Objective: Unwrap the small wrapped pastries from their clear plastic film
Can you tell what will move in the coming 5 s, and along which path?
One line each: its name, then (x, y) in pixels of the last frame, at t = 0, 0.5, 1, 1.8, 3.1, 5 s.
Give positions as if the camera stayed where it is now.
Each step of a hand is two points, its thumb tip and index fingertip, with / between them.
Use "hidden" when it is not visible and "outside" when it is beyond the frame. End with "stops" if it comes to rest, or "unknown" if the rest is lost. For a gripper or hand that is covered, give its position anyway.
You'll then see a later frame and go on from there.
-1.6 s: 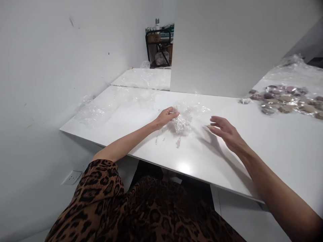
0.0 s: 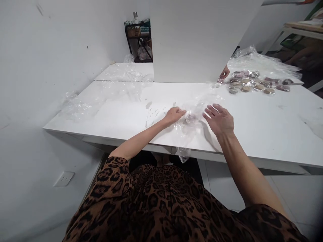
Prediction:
small purple pastry: (190, 118) (179, 110) (175, 114) (168, 113) (155, 111) hidden
clear plastic film wrapper: (189, 126) (180, 115) (170, 125) (160, 100) (106, 101) (135, 118)
left hand: (186, 111)/(178, 114) (158, 100)/(158, 105) (161, 114)/(153, 114) (146, 72)/(147, 64) (53, 58)/(54, 42) (137, 101)/(142, 93)
right hand: (216, 106)/(215, 107) (194, 119)/(200, 120) (179, 117)/(178, 110) (198, 113)/(200, 109) (151, 119)/(152, 105) (145, 112)/(147, 120)

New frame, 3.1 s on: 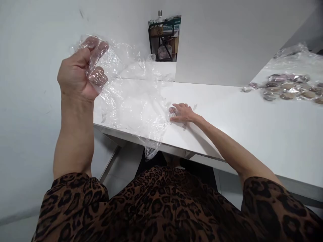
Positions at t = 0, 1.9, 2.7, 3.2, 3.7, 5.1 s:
clear plastic film wrapper: (132, 97) (161, 117) (119, 58) (133, 70) (133, 70) hidden
small purple pastry: hidden hidden hidden (170, 84) (176, 90) (203, 122)
clear plastic film wrapper: hidden hidden hidden (168, 82) (175, 88) (205, 131)
left hand: (95, 56)/(98, 40) (169, 100)/(172, 92) (114, 49)/(117, 52) (167, 91)/(160, 81) (174, 92)/(175, 95) (199, 146)/(195, 141)
right hand: (169, 119)/(171, 105) (174, 112)/(172, 120) (189, 103)/(191, 101) (185, 107)/(187, 107) (189, 105)/(190, 105) (198, 108)/(204, 112)

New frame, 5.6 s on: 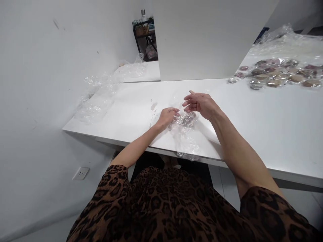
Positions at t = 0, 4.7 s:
clear plastic film wrapper: (185, 131) (87, 139)
left hand: (177, 112)/(179, 111) (104, 129)/(109, 123)
right hand: (187, 91)/(185, 100) (125, 139)/(125, 119)

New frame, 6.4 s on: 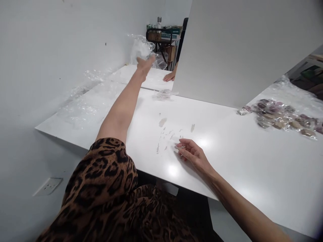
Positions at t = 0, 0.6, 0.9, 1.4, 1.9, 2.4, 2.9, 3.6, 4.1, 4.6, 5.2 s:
small purple pastry: (163, 95) (179, 109) (191, 141) (195, 149) (200, 151) (178, 133) (185, 147) (188, 141) (190, 140) (187, 143) (180, 144)
clear plastic film wrapper: (163, 95) (181, 108) (195, 138) (199, 145) (218, 154) (208, 142) (204, 162) (205, 171) (210, 172) (221, 175) (236, 125)
right hand: (180, 149)/(179, 142) (189, 138)/(190, 134) (194, 137)/(198, 128) (197, 137)/(195, 137) (214, 137)/(211, 135) (236, 135)/(235, 133) (208, 138)/(207, 139) (215, 137)/(214, 143) (229, 135)/(226, 139) (253, 133)/(252, 140) unknown

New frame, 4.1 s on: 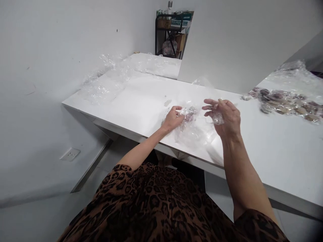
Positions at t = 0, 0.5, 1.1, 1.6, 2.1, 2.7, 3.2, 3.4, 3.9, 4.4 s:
small purple pastry: (190, 114) (187, 116) (180, 116) (174, 121) (174, 121) (174, 121) (174, 121) (174, 121) (169, 120) hidden
clear plastic film wrapper: (199, 122) (208, 116) (228, 83) (226, 77) (224, 69) (148, 104) (103, 117) (102, 123) (107, 122) (133, 114)
left hand: (187, 116)/(182, 109) (182, 113)/(180, 109) (179, 120)/(181, 122) (178, 113)/(176, 110) (182, 81)/(198, 86) (133, 93)/(132, 79) (86, 108)/(79, 97) (88, 111)/(80, 100) (96, 113)/(86, 99) (115, 109)/(111, 99)
right hand: (220, 100)/(219, 107) (237, 92)/(238, 101) unknown

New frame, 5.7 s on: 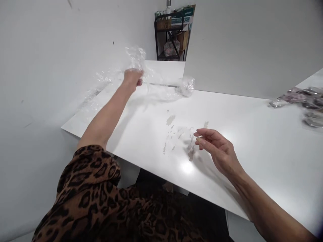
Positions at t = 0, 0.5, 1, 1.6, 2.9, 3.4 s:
clear plastic film wrapper: (137, 71) (147, 67) hidden hidden hidden hidden
pastry wrapped in clear film: (185, 86) (185, 86) (185, 86) (186, 104) (241, 134) (218, 157)
heap of crumpled clear film: (101, 91) (110, 92) (145, 62) (149, 68) stops
left hand: (144, 71)/(142, 73) (99, 96)/(83, 98) (138, 62)/(135, 65) (183, 116)/(183, 118) (172, 133)/(171, 127) (201, 138)/(200, 137)
right hand: (200, 140)/(197, 133) (194, 141)/(189, 142) (194, 139)/(189, 141) (204, 128)/(204, 126) (245, 120)/(240, 119) unknown

